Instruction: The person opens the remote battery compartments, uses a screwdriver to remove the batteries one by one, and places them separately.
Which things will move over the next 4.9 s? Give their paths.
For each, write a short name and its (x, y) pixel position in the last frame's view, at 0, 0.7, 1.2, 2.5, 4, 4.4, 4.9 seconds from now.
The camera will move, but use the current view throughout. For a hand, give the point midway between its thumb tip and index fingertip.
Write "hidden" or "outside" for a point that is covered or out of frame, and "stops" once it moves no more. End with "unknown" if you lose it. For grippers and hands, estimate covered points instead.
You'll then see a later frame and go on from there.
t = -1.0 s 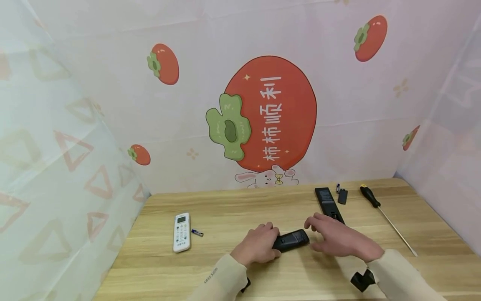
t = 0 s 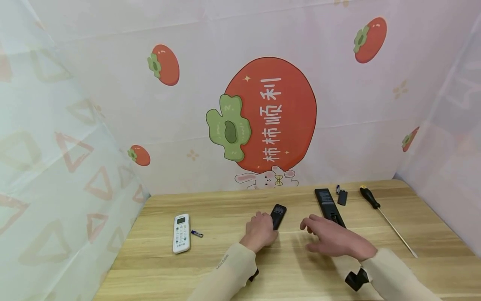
short black remote control: (275, 221) (274, 224) (272, 225) (300, 212) stops
left hand: (268, 229) (261, 230) (246, 220) (258, 223) (298, 219) stops
right hand: (300, 241) (283, 224) (270, 222) (294, 211) (303, 215) stops

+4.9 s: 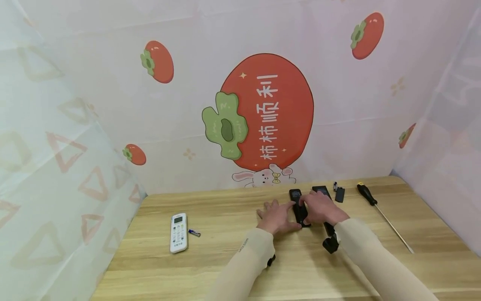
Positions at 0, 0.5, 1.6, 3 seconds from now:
narrow black battery cover: (301, 212) (301, 212) (300, 211) (308, 198)
right hand: (299, 216) (299, 216) (300, 214) (308, 192)

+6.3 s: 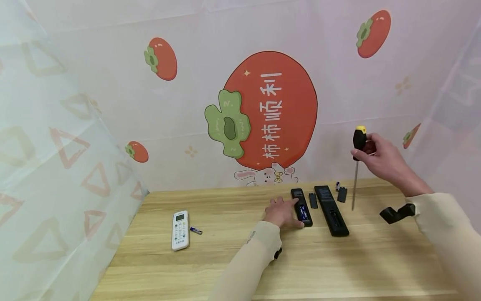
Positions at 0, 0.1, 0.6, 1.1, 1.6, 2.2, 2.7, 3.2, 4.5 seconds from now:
black and yellow screwdriver: (357, 165) (353, 161) (341, 159) (337, 162) (343, 164) (340, 170) (344, 170) (346, 169) (347, 165)
right hand: (354, 146) (352, 144) (345, 143) (342, 146) (343, 150) (339, 159) (342, 160) (346, 158) (357, 157)

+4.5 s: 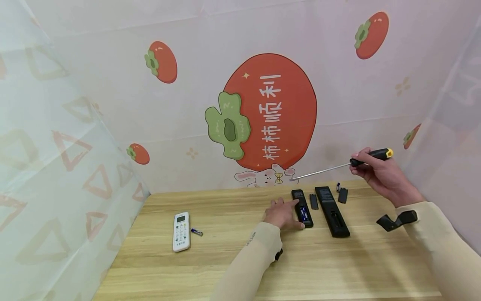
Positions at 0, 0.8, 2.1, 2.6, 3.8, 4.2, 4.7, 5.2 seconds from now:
black and yellow screwdriver: (346, 166) (346, 169) (326, 177) (319, 178) (318, 179) (317, 179) (315, 180) (310, 184)
right hand: (356, 158) (350, 158) (321, 172) (315, 172) (312, 174) (311, 174) (310, 175) (304, 183)

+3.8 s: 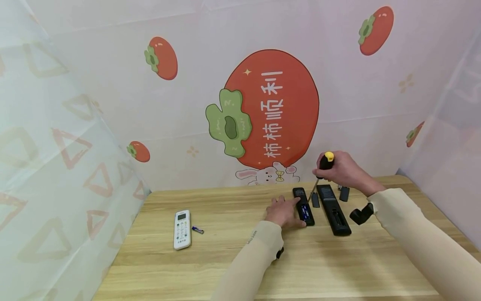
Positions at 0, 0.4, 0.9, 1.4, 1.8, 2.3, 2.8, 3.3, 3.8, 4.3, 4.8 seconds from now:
black and yellow screwdriver: (319, 177) (319, 177) (317, 178) (312, 183) (312, 180) (312, 180) (313, 183) (321, 188) (316, 188) (310, 178) (313, 179)
right hand: (314, 172) (313, 172) (311, 174) (306, 181) (308, 179) (308, 180) (308, 184) (316, 190) (310, 189) (306, 174) (309, 176)

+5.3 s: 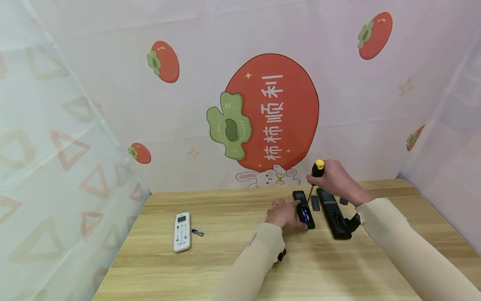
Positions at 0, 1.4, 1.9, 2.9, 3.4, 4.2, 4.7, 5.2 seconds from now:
right hand: (309, 181) (305, 175) (304, 176) (307, 169) (313, 178) stops

